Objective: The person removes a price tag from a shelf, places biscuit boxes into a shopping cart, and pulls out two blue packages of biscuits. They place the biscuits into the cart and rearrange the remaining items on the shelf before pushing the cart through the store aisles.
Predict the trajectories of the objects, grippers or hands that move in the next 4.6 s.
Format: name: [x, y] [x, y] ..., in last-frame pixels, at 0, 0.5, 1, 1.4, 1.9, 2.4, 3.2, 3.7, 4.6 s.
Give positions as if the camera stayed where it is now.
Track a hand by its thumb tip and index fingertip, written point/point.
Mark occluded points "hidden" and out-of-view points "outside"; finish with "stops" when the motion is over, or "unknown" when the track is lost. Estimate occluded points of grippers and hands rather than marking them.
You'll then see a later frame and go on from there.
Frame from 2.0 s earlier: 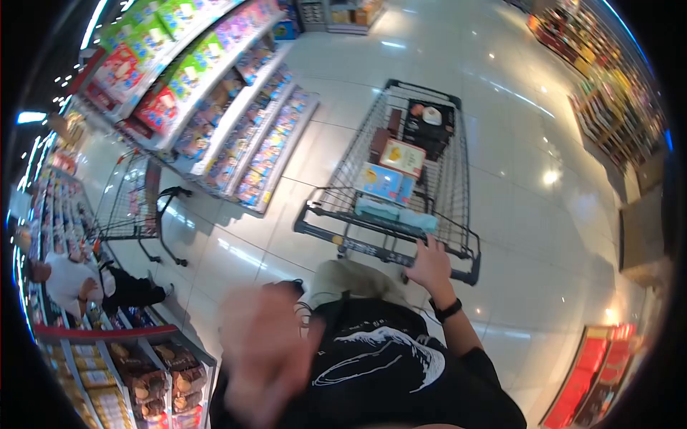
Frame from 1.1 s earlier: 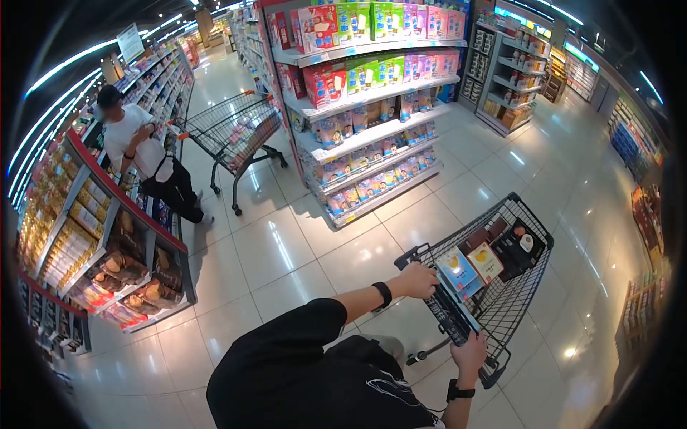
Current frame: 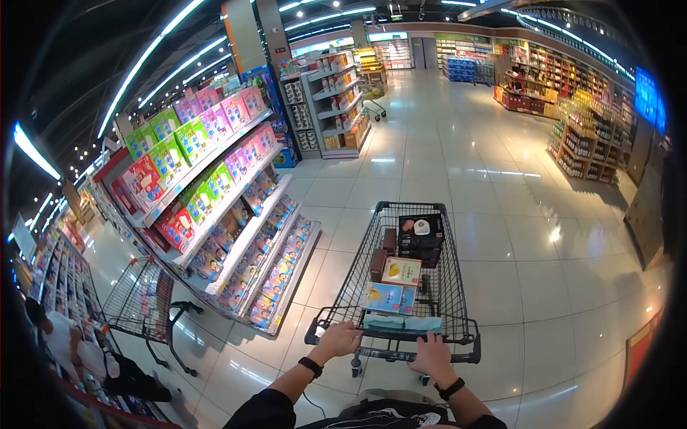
black wire shopping cart: [401, 279] [408, 273] [400, 257] [396, 248] [395, 228] [394, 204] [407, 186] [420, 161] [411, 136]
left hand: [356, 338]/[360, 334] [368, 325]/[362, 323] [363, 306]/[357, 304] [361, 288]/[354, 288] [359, 263]/[355, 263] [364, 233]/[360, 233] [385, 218]/[378, 222] [408, 192]/[403, 200] [421, 157]/[418, 165]
right hand: [411, 365]/[421, 341] [413, 352]/[423, 333] [407, 335]/[417, 315] [403, 317]/[414, 301] [399, 292]/[410, 278] [401, 265]/[410, 250] [420, 235]/[423, 224] [442, 201]/[442, 191] [447, 157]/[439, 149]

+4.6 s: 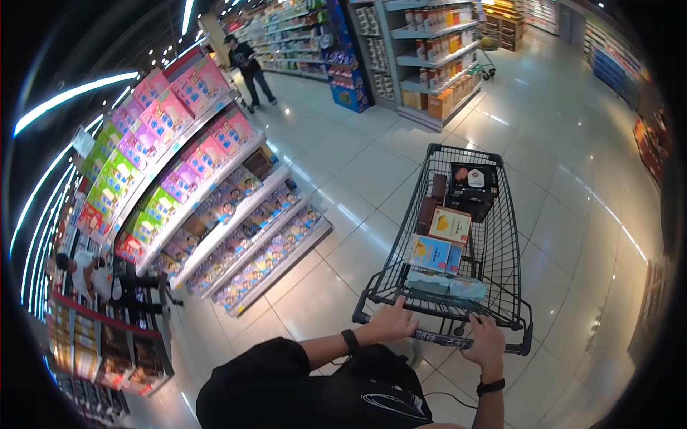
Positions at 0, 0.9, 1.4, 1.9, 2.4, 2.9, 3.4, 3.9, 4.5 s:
black wire shopping cart: [453, 241] [480, 234] [517, 294] [564, 382] outside hidden hidden hidden hidden
left hand: [416, 323]/[405, 324] [468, 316]/[452, 317] [524, 362]/[511, 362] [563, 425]/[550, 427] unknown
right hand: [465, 348]/[473, 316] [516, 322]/[516, 292] [565, 335]/[559, 314] [604, 379]/[601, 365] unknown

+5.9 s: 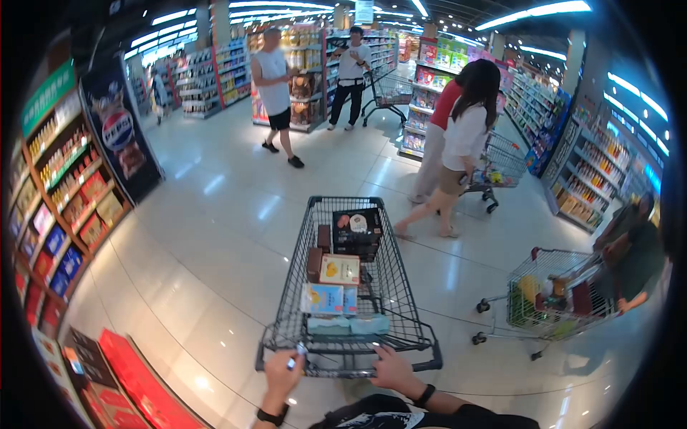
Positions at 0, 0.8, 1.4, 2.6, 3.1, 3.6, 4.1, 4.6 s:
black wire shopping cart: [343, 284] [357, 248] [393, 224] [400, 214] [400, 211] [396, 213] [400, 213] [408, 210]
small white paper tag: [296, 355] [323, 324] [397, 300] [428, 271] [425, 273] [424, 275] [426, 274] [435, 265]
left hand: [299, 357]/[295, 355] [310, 321]/[303, 324] [404, 298]/[395, 307] [431, 265]/[426, 274] [429, 271]/[424, 278] [428, 271]/[422, 279] [430, 271]/[425, 278] [440, 263]/[435, 274]
right hand: [372, 378]/[377, 367] [376, 320]/[378, 310] [446, 276]/[441, 270] [452, 246]/[445, 242] [454, 246]/[447, 242] [453, 248]/[445, 244] [454, 246]/[448, 241] [459, 242]/[453, 237]

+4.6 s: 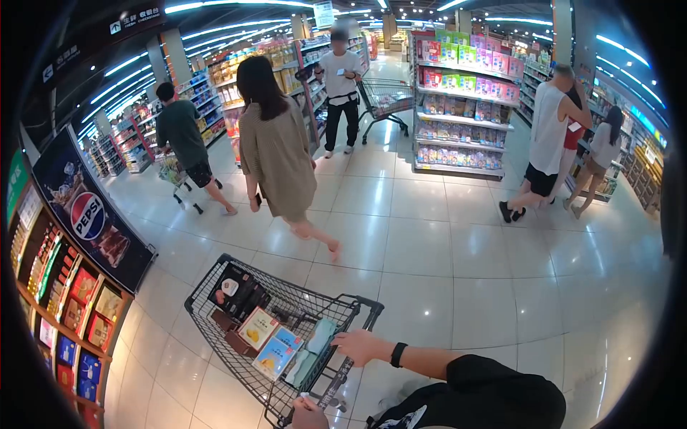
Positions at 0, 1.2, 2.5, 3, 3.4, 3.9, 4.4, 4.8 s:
black wire shopping cart: [273, 332] [273, 251] [256, 172] [248, 157] [241, 147] [231, 138] [219, 138] [208, 140]
small white paper tag: [304, 397] [296, 301] [261, 205] [250, 180] [243, 165] [233, 153] [225, 149] [212, 151]
left hand: [306, 398]/[306, 403] [297, 300]/[295, 304] [261, 203]/[260, 207] [251, 180]/[250, 183] [244, 164]/[243, 167] [233, 152]/[232, 154] [225, 149]/[224, 150] [212, 150]/[212, 152]
right hand: [354, 361]/[348, 353] [336, 269]/[331, 263] [291, 182]/[289, 179] [277, 165]/[275, 163] [268, 154]/[266, 152] [258, 146]/[256, 145] [246, 141]/[245, 140] [232, 142]/[231, 140]

